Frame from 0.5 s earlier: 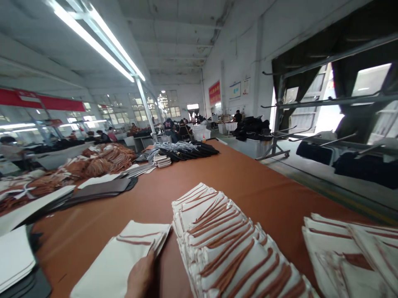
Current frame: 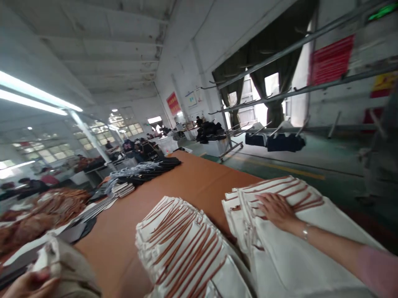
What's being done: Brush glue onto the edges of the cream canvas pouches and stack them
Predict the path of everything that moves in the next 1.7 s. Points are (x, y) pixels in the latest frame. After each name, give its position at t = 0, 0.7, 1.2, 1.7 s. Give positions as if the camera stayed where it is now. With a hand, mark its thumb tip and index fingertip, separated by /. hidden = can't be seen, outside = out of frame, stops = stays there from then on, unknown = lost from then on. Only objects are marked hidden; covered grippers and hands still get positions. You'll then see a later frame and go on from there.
small stack of cream canvas pouches: (146, 270) (342, 213) (291, 211) (275, 208)
fanned row of brown-trimmed cream pouches: (183, 252) (183, 252) (214, 256) (191, 243)
right hand: (259, 204)/(254, 198) (387, 170)/(359, 161) (295, 196)/(289, 187) (277, 194)/(272, 184)

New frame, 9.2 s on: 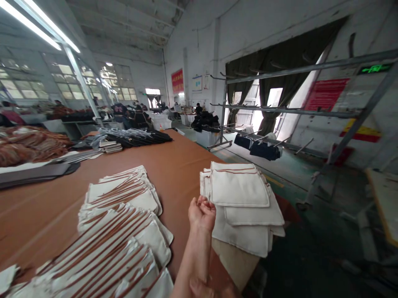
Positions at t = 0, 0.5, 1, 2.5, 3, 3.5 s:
right hand: outside/(196, 270) (254, 285)/(237, 240) (341, 292)/(311, 262) (333, 279)/(336, 288) (379, 207)/(336, 201) (349, 253)/(323, 246)

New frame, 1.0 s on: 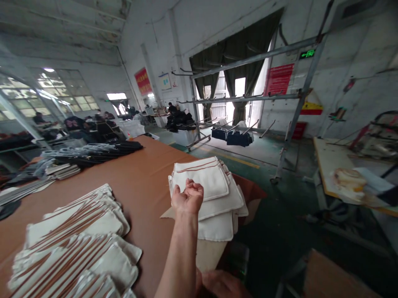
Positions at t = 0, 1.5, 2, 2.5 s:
left hand: (179, 188)/(185, 182) (201, 182)/(207, 177) (187, 172)/(203, 163) (205, 158)/(208, 158)
right hand: (210, 289)/(197, 265) (225, 269)/(232, 275) (231, 202)/(212, 201) (216, 250)/(208, 246)

